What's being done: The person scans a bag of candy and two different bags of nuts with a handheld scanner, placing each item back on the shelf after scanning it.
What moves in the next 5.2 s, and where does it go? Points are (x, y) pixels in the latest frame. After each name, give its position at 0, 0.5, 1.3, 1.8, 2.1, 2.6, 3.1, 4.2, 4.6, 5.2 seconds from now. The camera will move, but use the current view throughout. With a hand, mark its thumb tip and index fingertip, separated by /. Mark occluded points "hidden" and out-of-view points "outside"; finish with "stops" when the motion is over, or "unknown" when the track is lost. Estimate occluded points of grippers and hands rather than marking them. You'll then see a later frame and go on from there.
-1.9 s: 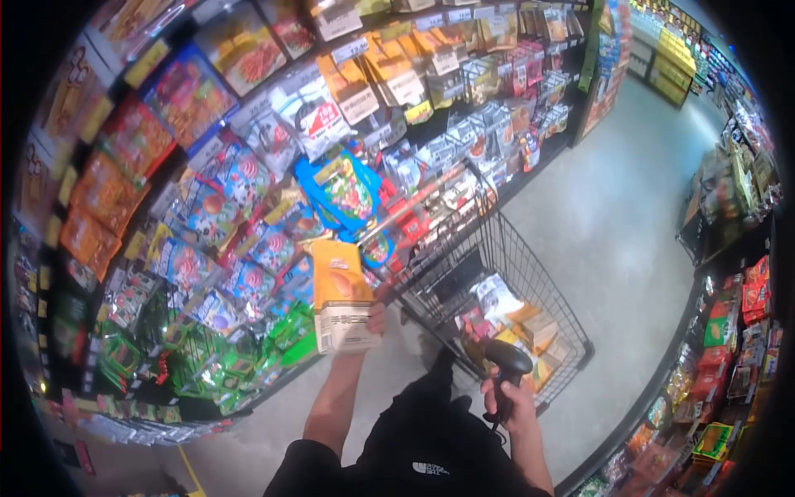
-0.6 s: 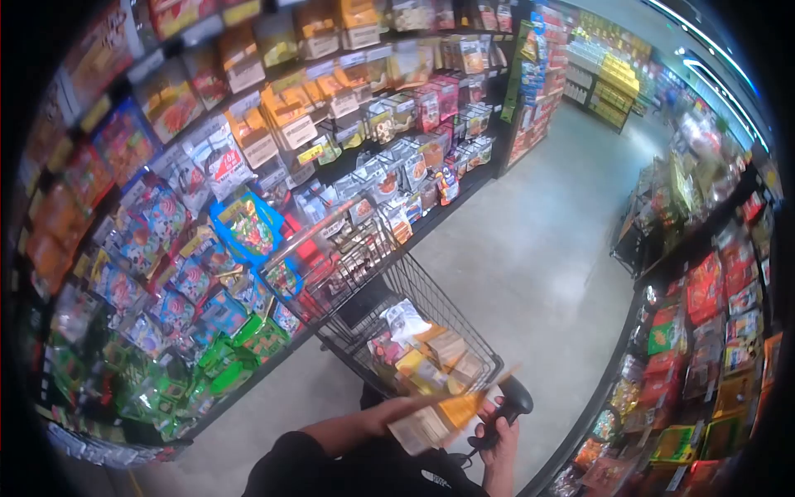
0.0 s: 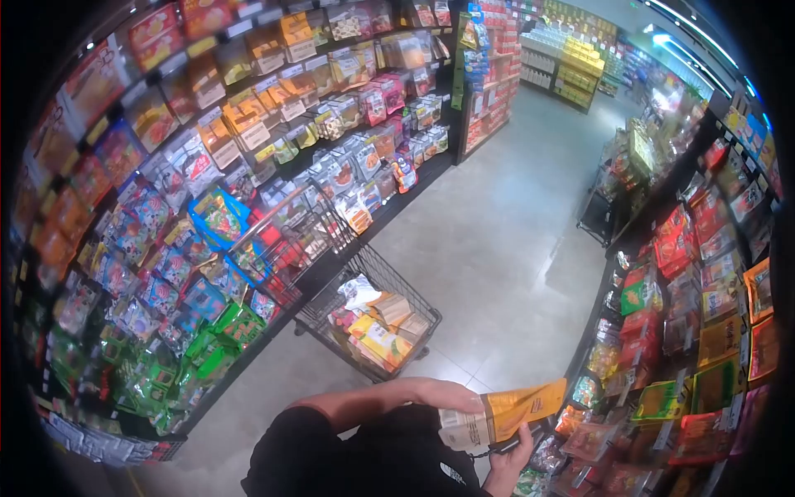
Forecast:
yellow and white bag of almonds: (499, 415) (523, 335) (430, 185) (433, 154) (431, 152) (394, 180) (333, 164) (361, 141) (347, 166) (343, 170)
black handheld barcode scanner: (507, 444) (549, 366) (520, 196) (511, 157) (501, 154) (465, 146) (394, 133) (379, 131) (391, 116) (394, 125)
left hand: (478, 413)/(485, 410) (509, 346)/(512, 328) (425, 184)/(423, 184) (425, 155)/(449, 144) (423, 152)/(442, 145) (384, 179)/(395, 172) (328, 166)/(342, 153) (375, 137)/(366, 145) (350, 173)/(349, 166) (346, 177)/(342, 171)
right hand: (524, 422)/(523, 408) (557, 354)/(553, 345) (525, 204)/(512, 200) (527, 160)/(498, 158) (517, 153)/(488, 155) (478, 147)/(456, 146) (405, 135)/(386, 133) (384, 135)/(376, 140) (405, 115)/(380, 119) (409, 123)/(384, 127)

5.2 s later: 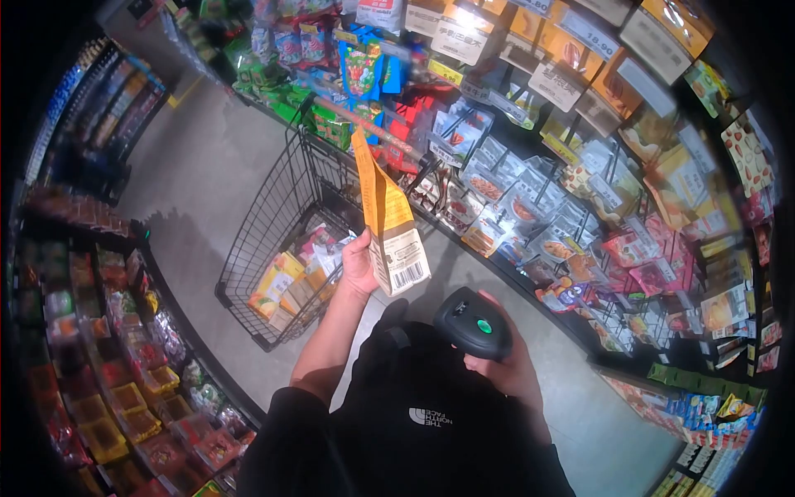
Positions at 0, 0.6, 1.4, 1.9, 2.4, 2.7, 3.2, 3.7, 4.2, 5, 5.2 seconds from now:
yellow and white bag of almonds: (390, 221) (390, 226) (491, 273) (439, 158) (450, 26) (458, 28) (451, 27) (456, 28) (461, 43) (462, 20) (459, 17)
black handheld barcode scanner: (473, 326) (474, 329) (516, 331) (500, 198) (532, 221) (547, 234) (538, 211) (549, 226) (544, 232) (538, 231) (538, 229)
left hand: (363, 232)/(391, 219) (364, 239)/(389, 224) (502, 331)/(483, 275) (437, 197)/(426, 150) (467, 44)/(429, 10) (479, 39)/(443, 7) (464, 52)/(432, 12) (468, 58)/(442, 13) (490, 28)/(463, 10) (473, 24)/outside (468, 22)/outside
right hand: (467, 362)/(478, 298) (469, 365)/(480, 302) (531, 304)/(522, 283) (498, 211)/(483, 206) (530, 226)/(522, 221) (541, 238)/(535, 233) (532, 216)/(529, 210) (543, 232)/(536, 225) (540, 239)/(533, 232) (532, 238)/(524, 235) (533, 236)/(526, 232)

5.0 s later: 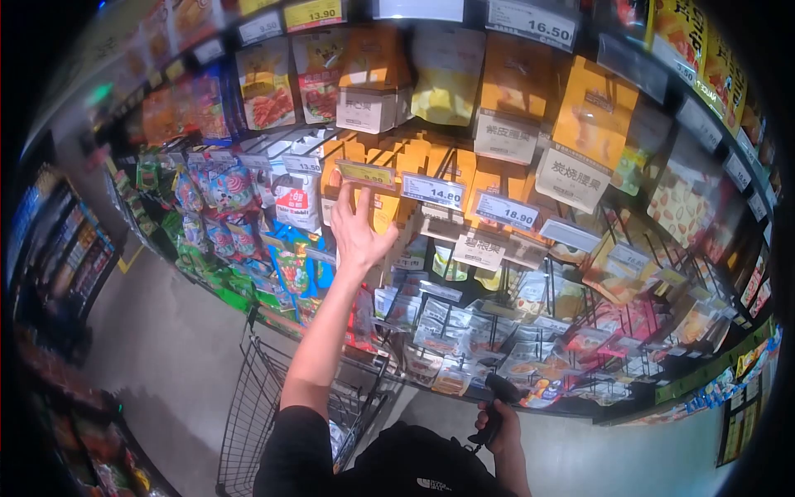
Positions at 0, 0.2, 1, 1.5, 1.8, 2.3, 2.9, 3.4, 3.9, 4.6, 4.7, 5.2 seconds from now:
yellow and white bag of cashews: hidden hidden hidden hidden hidden hidden (301, 488) (301, 488) (302, 480) (321, 475) (339, 472) (397, 455)
black handheld barcode scanner: (501, 391) (499, 391) (497, 390) (503, 392) (501, 392) (493, 395) (425, 434) (410, 443) (384, 453) hidden hidden hidden
left hand: (390, 225)/(368, 189) (386, 229)/(363, 189) (395, 220)/(373, 183) (403, 214)/(377, 186) (410, 211)/(377, 179) (399, 338)/(386, 318) (381, 488)/(375, 493) (285, 493)/(285, 494) (311, 477)/(309, 481) outside/(328, 492) outside/(343, 492) outside/(368, 466)
right hand: (497, 401)/(490, 399) (498, 400)/(490, 397) (494, 399)/(484, 399) (500, 401)/(493, 400) (498, 401)/(490, 400) (493, 405)/(482, 403) (430, 441)/(416, 439) (415, 453)/(403, 447) (386, 465)/(379, 455) (366, 431)/(340, 432) (379, 428)/(346, 435) unknown

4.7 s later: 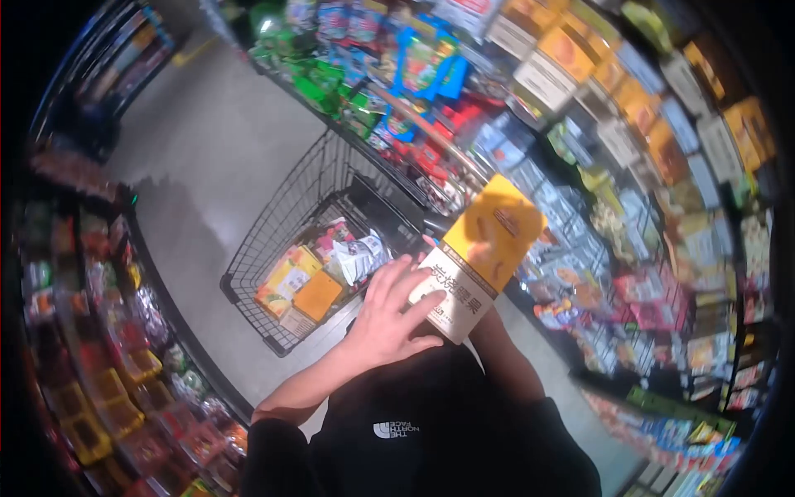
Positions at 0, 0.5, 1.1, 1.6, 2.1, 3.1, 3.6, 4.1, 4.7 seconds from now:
yellow and white bag of cashews: (475, 260) (519, 271) (526, 291) (517, 288) (502, 247) (408, 168) (413, 191) (408, 179) (369, 200)
black handheld barcode scanner: hidden hidden hidden hidden (520, 270) (488, 299) (482, 315) (490, 304) (436, 314)
left hand: (436, 336)/(441, 297) (460, 334)/(462, 277) (463, 318)/(459, 308) (456, 309)/(467, 282) (448, 277)/(455, 248) (381, 199)/(392, 188) (375, 199)/(411, 194) (382, 201)/(403, 185) (381, 195)/(391, 189)

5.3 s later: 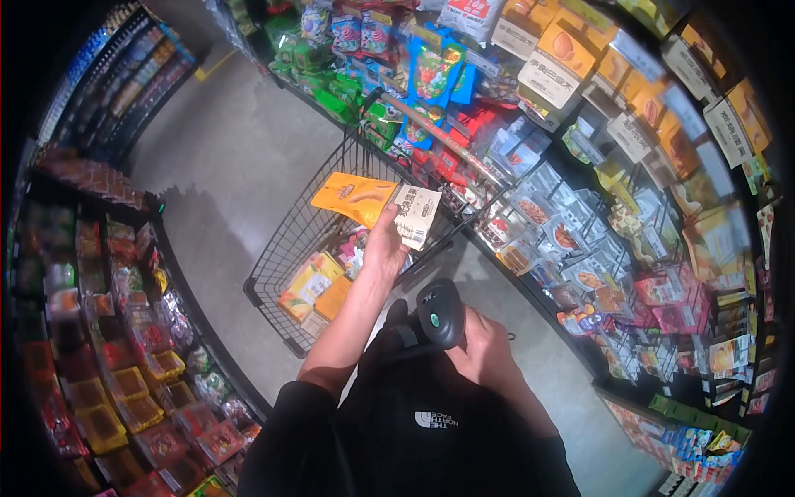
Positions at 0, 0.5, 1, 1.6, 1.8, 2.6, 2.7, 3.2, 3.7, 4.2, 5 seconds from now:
yellow and white bag of cashews: (378, 205) (387, 198) (495, 261) (563, 186) (570, 132) (597, 106) (597, 105) (592, 105) (601, 107) (593, 107) (592, 102)
black handheld barcode scanner: (440, 314) (478, 297) (549, 295) (617, 312) (617, 320) (639, 277) (640, 276) (645, 266) stops
left hand: (394, 204)/(404, 198) (396, 219)/(398, 203) (490, 294)/(495, 254) (597, 146)/(595, 143) (600, 91)/(592, 83) (611, 59)/(610, 55) (611, 59)/(611, 56) (612, 58)/(613, 55) (618, 63)/(617, 55) (608, 60)/(607, 51) (613, 53)/(611, 48)
right hand: (449, 336)/(452, 307) (468, 320)/(477, 294) (521, 314)/(530, 287) (600, 321)/(601, 313) (605, 326)/(601, 321) (627, 281)/(626, 278) (628, 281)/(626, 278) (633, 274)/(631, 271) (634, 275)/(632, 273) (631, 279)/(629, 277) (632, 272)/(630, 272)

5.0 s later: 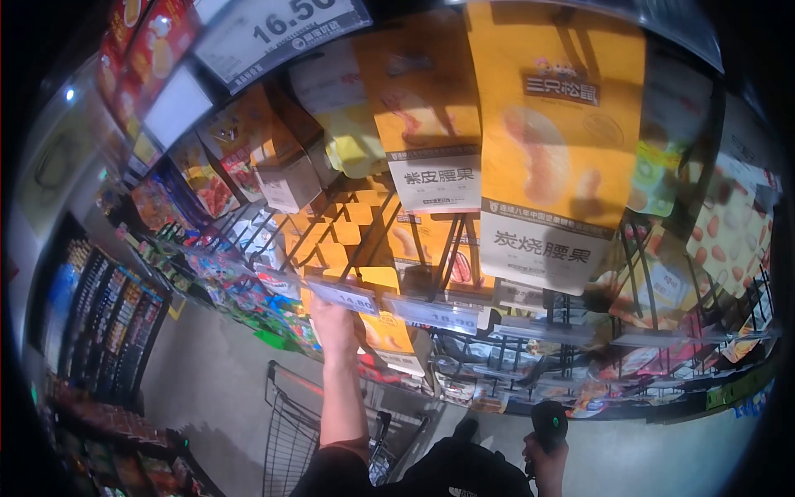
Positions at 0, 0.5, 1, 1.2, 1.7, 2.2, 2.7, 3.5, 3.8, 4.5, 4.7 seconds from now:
yellow and white bag of almonds: (308, 307) (308, 307) (308, 307) (308, 307) (308, 307) (308, 307) (321, 311) (319, 289) (323, 305) stops
yellow and white bag of cashews: (386, 324) (384, 321) (393, 296) (406, 271) (419, 258) (412, 252) (412, 265) stops
black handheld barcode scanner: (549, 424) (517, 429) (509, 420) (513, 425) (529, 439) (533, 448) (504, 447) (495, 439) (489, 451) outside outside
left hand: (347, 280)/(344, 272) (349, 286)/(347, 279) (371, 268)/(356, 250) (388, 256)/(357, 232) (429, 279)/(399, 249) (411, 297)/(404, 282) (364, 291)/(332, 267) (364, 267)/(349, 243) (359, 304)/(334, 276) (351, 331)/(290, 309) (366, 302)/(320, 273)
right hand: (529, 442)/(530, 440) (500, 448)/(504, 439) (493, 437)/(499, 433) (494, 446)/(503, 429) (510, 463)/(522, 444) (513, 473)/(524, 456) (493, 473)/(500, 448) (482, 465)/(490, 445) (481, 476)/(482, 462) outside outside

